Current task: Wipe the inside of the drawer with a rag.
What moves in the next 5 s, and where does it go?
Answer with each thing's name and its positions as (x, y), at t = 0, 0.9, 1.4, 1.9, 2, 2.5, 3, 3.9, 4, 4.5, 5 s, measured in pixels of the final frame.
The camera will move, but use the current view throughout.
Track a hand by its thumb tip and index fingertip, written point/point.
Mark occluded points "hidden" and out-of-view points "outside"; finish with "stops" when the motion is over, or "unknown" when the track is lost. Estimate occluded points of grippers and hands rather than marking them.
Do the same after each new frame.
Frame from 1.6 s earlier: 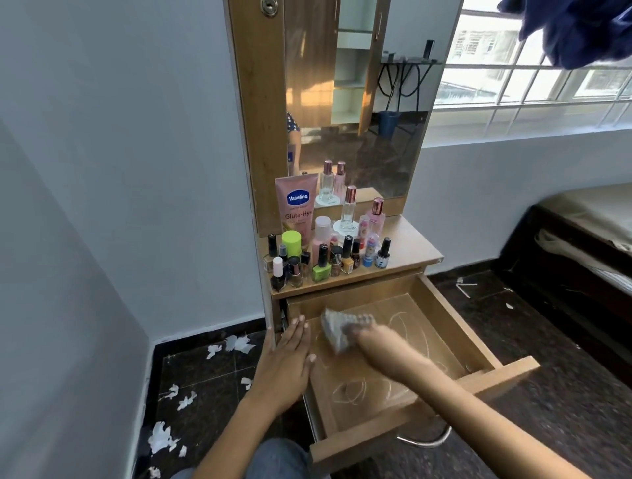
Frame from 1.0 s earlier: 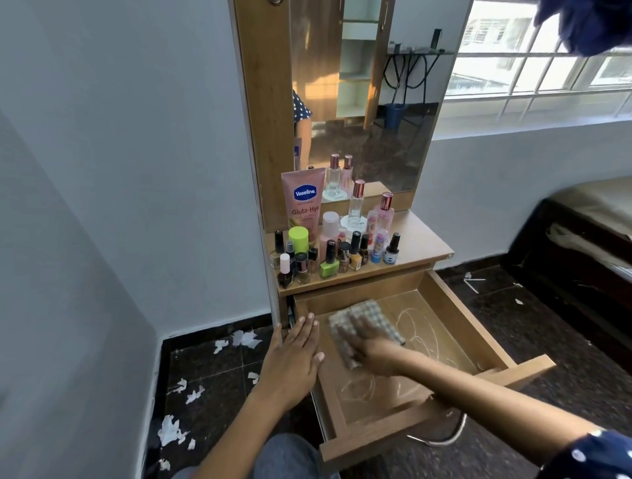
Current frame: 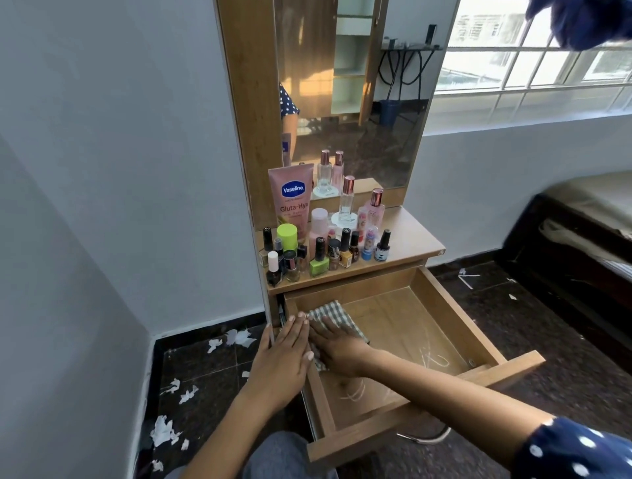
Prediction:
green checkered rag: (334, 324) (381, 321) (379, 314) (400, 328) (403, 328) (407, 327) (382, 320) (341, 373) (348, 375) (378, 364) (395, 362)
right hand: (316, 354)/(306, 322) (355, 336)/(364, 309) (350, 329)/(368, 298) (378, 342)/(401, 308) (380, 339)/(402, 308) (386, 320)/(412, 306) (359, 322)/(369, 298) (347, 387)/(319, 368) (358, 389)/(329, 370) (390, 381)/(357, 354) (419, 384)/(382, 362)

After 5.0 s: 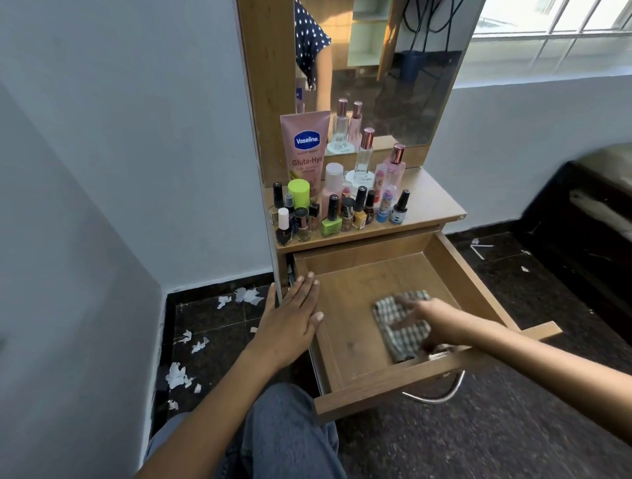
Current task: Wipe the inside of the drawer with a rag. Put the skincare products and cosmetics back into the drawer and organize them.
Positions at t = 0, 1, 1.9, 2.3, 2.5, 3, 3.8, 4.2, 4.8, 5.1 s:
green checkered rag: (404, 325) (435, 301) (370, 319) (363, 299) (403, 283) (433, 301) (440, 195) (435, 189) (431, 194) (431, 194)
left hand: (321, 307)/(316, 273) (321, 312)/(317, 274) (319, 307)/(316, 273) (320, 307)/(316, 273) (320, 306)/(317, 273) (323, 305)/(318, 272) (380, 272)/(373, 233) (368, 285)/(360, 248) (336, 282)/(327, 248) (309, 272)/(305, 253)
right hand: (427, 348)/(390, 325) (396, 319)/(426, 288) (359, 336)/(353, 328) (362, 317)/(350, 305) (404, 293)/(388, 281) (437, 310)/(421, 291) (425, 203)/(420, 202) (414, 206)/(408, 204) (362, 274)/(358, 267) (323, 279)/(318, 272)

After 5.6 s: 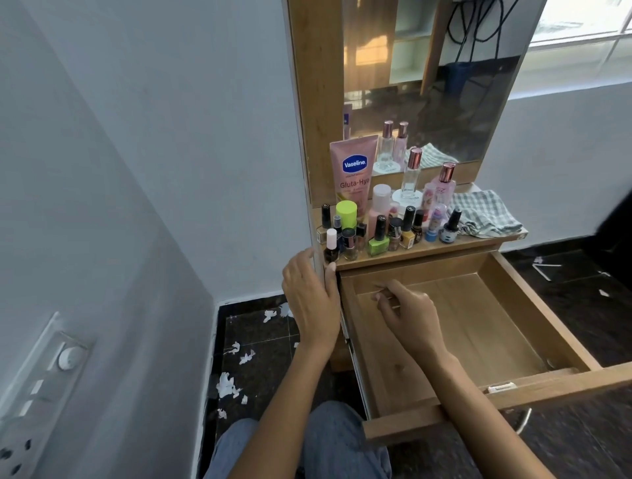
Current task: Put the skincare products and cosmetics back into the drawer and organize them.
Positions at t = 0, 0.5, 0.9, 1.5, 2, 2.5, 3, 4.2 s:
dark nail polish with white cap: (331, 246) (332, 247) (363, 284) (372, 304) (363, 300) stops
glitter polish with wide black cap: (349, 244) (349, 244) (349, 244) (349, 244) (349, 244) (349, 244) (353, 244) (375, 298)
left hand: (331, 263)/(316, 250) (340, 255)/(324, 252) (368, 292)/(357, 281) (338, 298)/(335, 282) (337, 294)/(335, 279) (341, 254)/(340, 226) (357, 252)/(347, 244) (327, 279)/(324, 260)
right hand: (379, 297)/(374, 285) (374, 298)/(372, 285) (365, 306)/(363, 277) (374, 317)/(370, 308) (377, 305)/(365, 296) (387, 284)/(380, 276) (371, 282)/(377, 265) (400, 304)/(391, 282)

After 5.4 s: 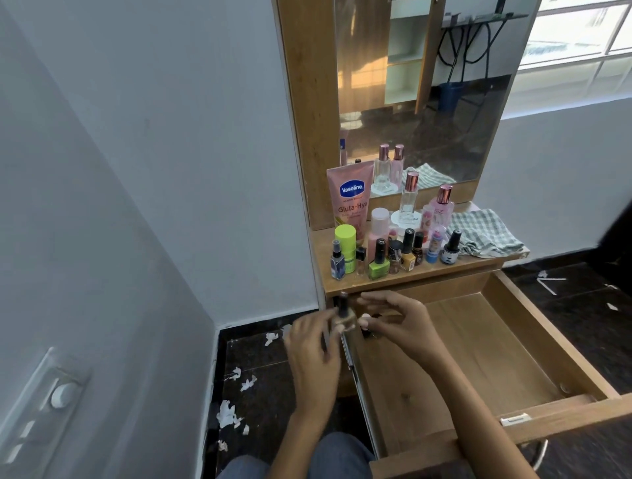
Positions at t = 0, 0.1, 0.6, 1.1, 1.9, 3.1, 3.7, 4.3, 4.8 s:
pale gold polish with tall black cap: (344, 314) (360, 316) (404, 303) (395, 326) (389, 323) hidden (394, 324) stops
green nail polish bottle: (378, 261) (378, 261) (378, 261) (378, 261) (378, 261) hidden (406, 321) (409, 328) (409, 328)
left hand: (341, 324)/(337, 310) (361, 328)/(358, 316) (347, 330)/(347, 310) (354, 330)/(356, 312) (363, 317)/(364, 299) (404, 291)/(407, 284) (362, 330)/(365, 310) (374, 356)/(364, 320) (372, 361)/(362, 320)
right hand: (361, 324)/(361, 296) (362, 328)/(360, 301) (399, 301)/(407, 301) (395, 333)/(401, 318) (396, 340)/(401, 318) (403, 292)/(403, 285) (405, 321)/(403, 314) (408, 284)/(411, 265) (391, 270)/(402, 262)

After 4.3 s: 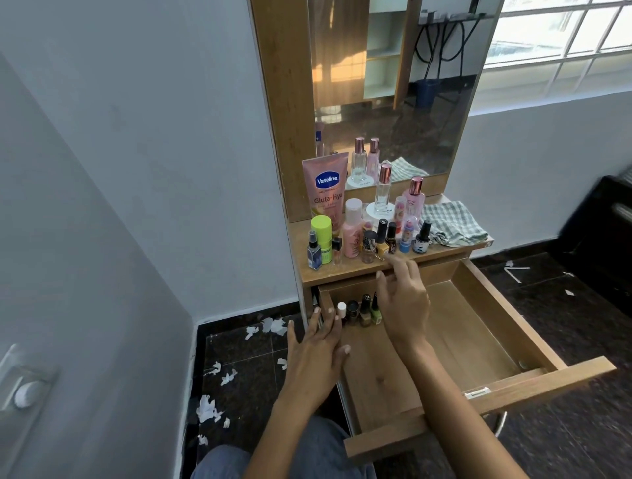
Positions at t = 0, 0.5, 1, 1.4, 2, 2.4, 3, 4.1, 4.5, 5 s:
copper glitter polish with wide cap: (368, 246) (370, 254) (352, 325) stops
yellow nail polish bottle: (381, 242) (381, 242) (381, 242) (381, 242) (380, 240) (379, 290) (362, 335) (367, 335) stops
left hand: (349, 341)/(340, 308) (348, 347)/(338, 308) (350, 347)/(338, 309) (349, 346)/(338, 309) (349, 345)/(339, 308) (348, 346)/(338, 309) (350, 346)/(340, 309) (336, 304)/(337, 294) (363, 311)/(363, 298) (357, 315)/(361, 303)
right hand: (381, 273)/(385, 254) (366, 260)/(376, 251) (351, 333)/(344, 315) (360, 333)/(350, 317) (375, 241)/(385, 219) (371, 279)/(386, 268) (357, 330)/(367, 320) (379, 290)/(378, 309) (388, 288)/(386, 297) (413, 241)/(435, 227)

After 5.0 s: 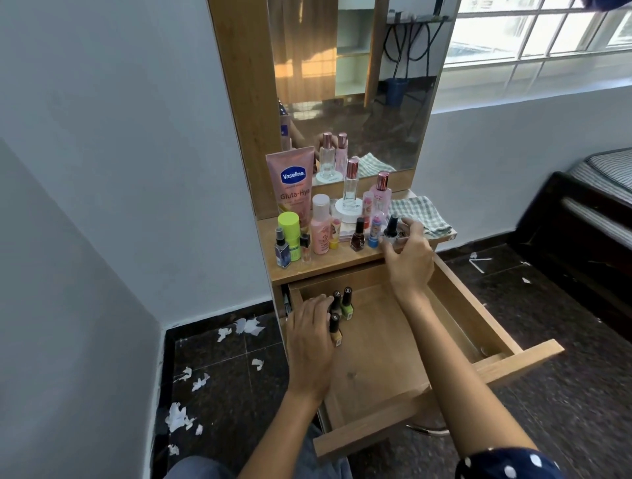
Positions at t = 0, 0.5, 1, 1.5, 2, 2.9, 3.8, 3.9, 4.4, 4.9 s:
black-capped polish with pale label: (390, 232) (379, 290) (352, 329) stops
blue and lilac lip balm tube: (374, 232) (374, 232) (374, 232) (374, 232) (386, 315) (333, 358) hidden hidden hidden hidden
dark red nail polish bottle: (357, 236) (357, 236) (357, 236) (357, 236) (357, 236) (357, 236) (366, 233) (376, 241) (368, 319) (361, 325)
left hand: (326, 312)/(331, 300) (328, 307)/(331, 301) (326, 324)/(335, 309) (329, 324)/(340, 310) (322, 325)/(327, 306) (310, 323)/(316, 308) (331, 325)/(336, 306) (328, 333)/(335, 306) (328, 331)/(336, 306) (326, 328)/(335, 306)
right hand: (381, 237)/(402, 222) (366, 296)/(378, 282) (353, 340)/(351, 325) (380, 307)/(385, 298) (389, 310)/(395, 314) (337, 366)/(334, 356) (355, 232)/(366, 229) (362, 240)/(372, 238) (362, 321)/(366, 316) (361, 338)/(358, 325)

